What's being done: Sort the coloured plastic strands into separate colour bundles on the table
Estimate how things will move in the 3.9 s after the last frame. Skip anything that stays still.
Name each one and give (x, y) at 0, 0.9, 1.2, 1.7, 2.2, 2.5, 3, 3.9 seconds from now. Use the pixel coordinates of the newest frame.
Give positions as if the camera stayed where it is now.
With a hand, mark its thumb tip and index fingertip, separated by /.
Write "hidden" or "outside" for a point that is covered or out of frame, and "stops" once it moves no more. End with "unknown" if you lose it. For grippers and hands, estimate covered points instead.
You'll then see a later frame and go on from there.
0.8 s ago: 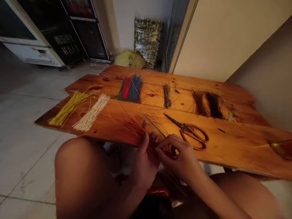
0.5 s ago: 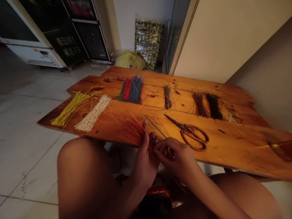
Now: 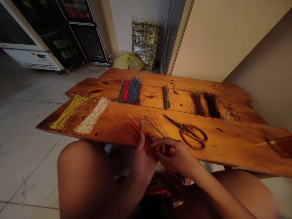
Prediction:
bundle of orange plastic strands: (147, 144) (143, 142) (140, 141) (112, 132) (117, 135) (133, 141) (148, 146) (148, 146)
single grey plastic strand: hidden hidden (154, 149) (166, 132) (161, 129) hidden hidden hidden
left hand: (142, 132)/(142, 122) (142, 131)/(138, 124) (140, 130)/(139, 125) (111, 124)/(111, 123) (110, 126)/(111, 118) (123, 127)/(126, 117) (143, 132)/(143, 120) (145, 134)/(141, 122)
right hand: (158, 154)/(151, 148) (158, 158)/(153, 155) (163, 154)/(160, 155) (180, 138)/(189, 143) (170, 133)/(173, 135) (168, 135)/(169, 130) (157, 144)/(158, 145) (158, 150)/(157, 141)

